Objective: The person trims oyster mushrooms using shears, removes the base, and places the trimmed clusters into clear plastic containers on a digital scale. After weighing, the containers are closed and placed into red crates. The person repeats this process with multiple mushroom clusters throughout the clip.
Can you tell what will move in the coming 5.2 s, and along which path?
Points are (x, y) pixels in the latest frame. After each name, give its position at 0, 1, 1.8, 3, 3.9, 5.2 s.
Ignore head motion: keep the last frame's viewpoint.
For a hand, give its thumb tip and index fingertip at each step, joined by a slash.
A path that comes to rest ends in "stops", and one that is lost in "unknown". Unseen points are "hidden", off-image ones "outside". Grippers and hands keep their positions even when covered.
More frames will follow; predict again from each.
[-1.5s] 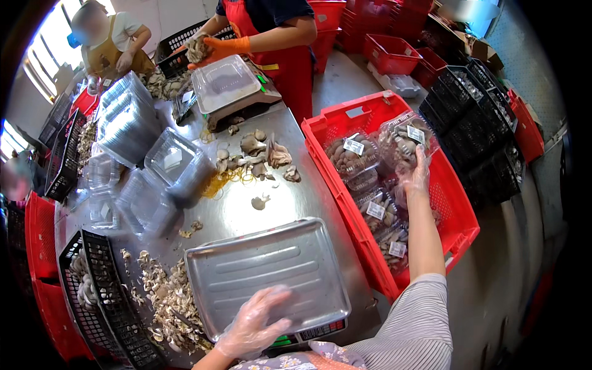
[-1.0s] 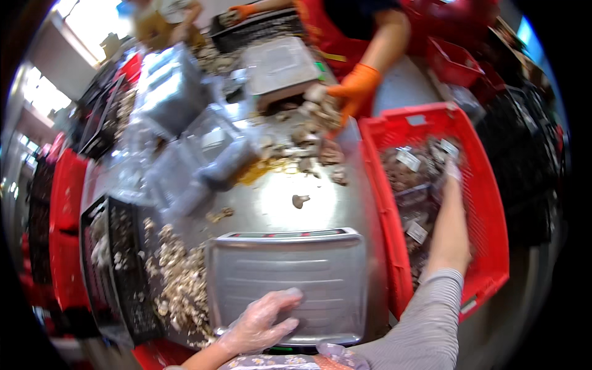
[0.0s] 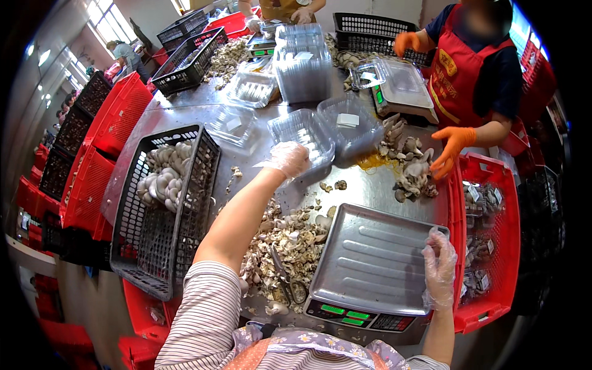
clear clamshell container with label: (302, 139) (364, 256) (377, 262) (387, 256) stops
oyster mushroom cluster: (155, 188) (155, 188) (155, 188) (152, 191) (130, 195) (214, 256)
left hand: (306, 162)/(300, 161) (353, 345)/(379, 313) (146, 203)/(154, 208) (137, 191)/(151, 184) (142, 194)/(135, 186) (230, 263)/(228, 238)
right hand: (428, 251)/(434, 235) (401, 252)/(412, 232) (400, 251)/(397, 228) (198, 235)/(196, 224) (183, 224)/(187, 222) (235, 274)/(231, 246)

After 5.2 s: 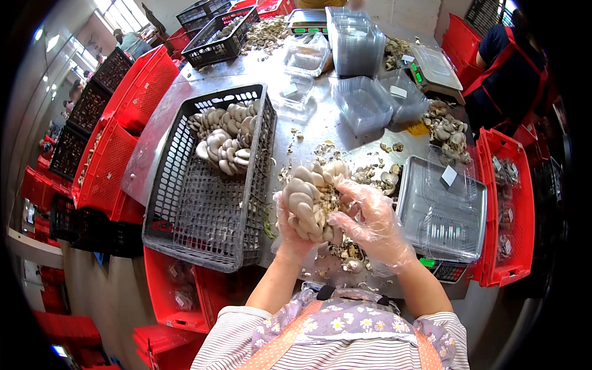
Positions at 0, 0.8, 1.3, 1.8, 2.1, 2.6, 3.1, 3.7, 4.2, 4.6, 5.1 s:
oyster mushroom cluster: (312, 202) (294, 216) (294, 217) (295, 204) (293, 203) (296, 205) (300, 205) (306, 206) (309, 202) (310, 206) (304, 206)
black-handled shears: (358, 225) (358, 225) (360, 222) (334, 244) (334, 245) (348, 227) (368, 225) (357, 227) (358, 230) (361, 223) (359, 233)
left hand: (327, 210)/(321, 185) (271, 208)/(278, 189) (287, 211)/(277, 204) (313, 213)/(300, 219) (321, 222)/(306, 228) (318, 212)/(291, 212) (322, 222)/(304, 218) (340, 223)/(325, 232) (340, 227)/(328, 225) (331, 219)/(316, 221) (332, 221)/(317, 223)
right hand: (340, 217)/(341, 184) (372, 207)/(374, 194) (364, 242)/(368, 222) (329, 270)/(340, 237) (335, 264)/(338, 230) (352, 253)/(356, 217) (361, 250)/(372, 215) (362, 249)/(362, 211) (362, 246)/(358, 216) (360, 237)/(366, 212) (350, 255)/(359, 227)

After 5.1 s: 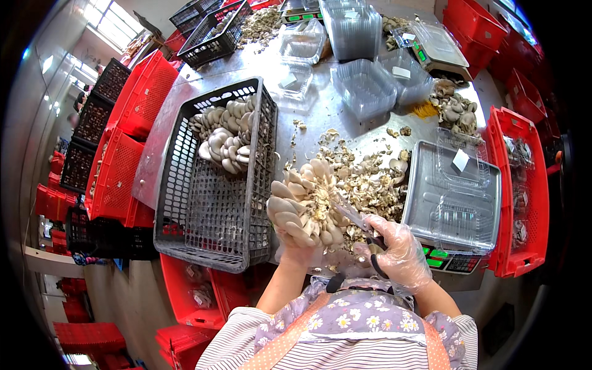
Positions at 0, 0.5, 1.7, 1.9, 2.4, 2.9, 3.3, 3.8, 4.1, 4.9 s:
oyster mushroom cluster: (306, 203) (305, 198) (313, 204) (304, 201) (311, 204) (321, 210) (402, 207) (476, 202) (465, 224) (463, 221)
black-handled shears: (365, 228) (356, 232) (360, 225) (379, 225) hidden hidden hidden (389, 226) stops
left hand: (334, 218)/(319, 222) (342, 221)/(325, 227) (337, 228)/(319, 228) (322, 212)/(308, 220) (323, 220)/(313, 220) (297, 221)/(313, 201) (360, 219)/(352, 173) (464, 216)/(451, 191) (449, 246)/(444, 221) (364, 230)/(368, 218)
right hand: (357, 252)/(366, 221) (352, 248)/(359, 223) (358, 242)/(359, 215) (364, 239)/(365, 225) (355, 212)/(356, 203) (358, 225)/(359, 204) (446, 184)/(412, 172) (494, 161)/(467, 171) (473, 180)/(456, 197) (499, 195)/(490, 195)

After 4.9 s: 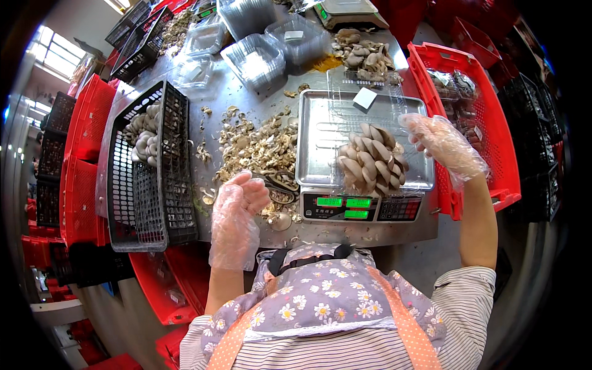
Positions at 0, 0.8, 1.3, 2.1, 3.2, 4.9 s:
oyster mushroom cluster: (372, 161) (372, 161) (372, 161) (373, 165) (362, 148) (309, 140)
small mushroom piece: hidden hidden hidden hidden (388, 143) (350, 135)
left hand: (234, 187)/(247, 176) (290, 187)/(295, 181) (315, 182)/(313, 173) (337, 196)/(331, 183) (340, 174)/(333, 156) (290, 162)/(286, 127)
right hand: (410, 122)/(407, 127) (415, 136)/(410, 132) (383, 131)/(393, 138) (377, 131)/(377, 153) (395, 109)/(368, 127) (331, 145)/(341, 125)

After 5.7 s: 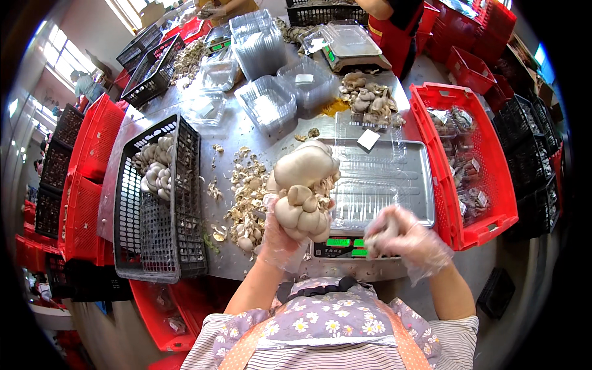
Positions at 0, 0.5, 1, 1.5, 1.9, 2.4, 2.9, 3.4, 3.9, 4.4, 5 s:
clear clamshell container with label: (372, 178) (372, 178) (372, 178) (372, 178) (372, 178) (372, 178) (370, 174) (371, 192) (369, 192) (368, 186) (368, 183)
oyster mushroom cluster: (304, 189) (293, 192) (332, 196) (380, 180) (369, 195) (371, 189) (371, 189) (371, 189) (369, 189) (367, 184) (367, 181)
small mushroom piece: (382, 238) (314, 264) hidden hidden hidden (308, 269) stops
left hand: (288, 191)/(302, 193) (264, 197)/(287, 191) (332, 211)/(310, 179) (335, 211)/(337, 184) (336, 217)/(332, 208) (289, 155)/(304, 163) (310, 128)/(324, 140) (332, 210)/(327, 181) (341, 220)/(342, 229) (369, 243)/(364, 261) (337, 210)/(333, 214)
right hand: (374, 242)/(375, 226) (316, 276)/(312, 255) (364, 192)/(348, 178) (390, 131)/(360, 147) (359, 167)/(361, 182) (409, 125)/(407, 133) (411, 130)/(405, 137) (414, 209)/(411, 185) (412, 217)/(407, 225) (391, 130)/(393, 130) (334, 120)/(335, 120)

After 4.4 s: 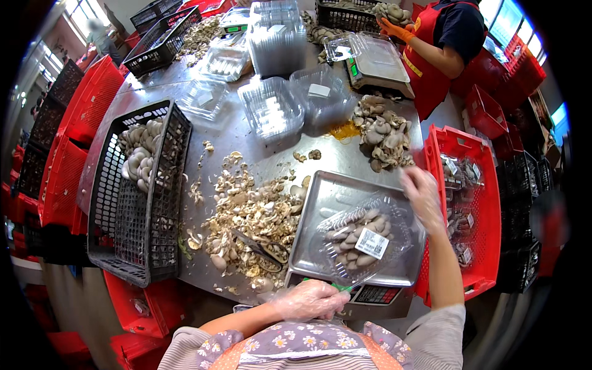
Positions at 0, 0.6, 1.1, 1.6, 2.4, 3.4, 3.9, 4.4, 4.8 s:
clear clamshell container with label: (361, 239) (363, 241) (371, 237) (350, 247) (380, 228) (468, 216) (448, 210) (456, 212) (456, 212)
oyster mushroom cluster: (361, 238) (363, 238) (371, 237) (350, 246) (379, 226) (465, 217) (446, 211) hidden hidden
yellow rubber band: hidden (341, 140) (368, 190) (370, 212) (372, 244) (468, 216) hidden hidden hidden
left hand: (347, 296)/(336, 308) (322, 258)/(318, 259) (353, 169)/(358, 169) (362, 192)/(350, 188) (366, 262)/(353, 199) (376, 203)/(376, 188) (273, 221)/(275, 220) (142, 197)/(144, 194) (144, 181)/(145, 186)
right hand: (401, 178)/(403, 178) (342, 145)/(343, 145) (395, 209)/(390, 207) (407, 243)/(404, 264) (396, 250)/(400, 230) (480, 231)/(470, 221) (450, 218)/(445, 222) (462, 231)/(464, 225) (300, 159)/(301, 150)

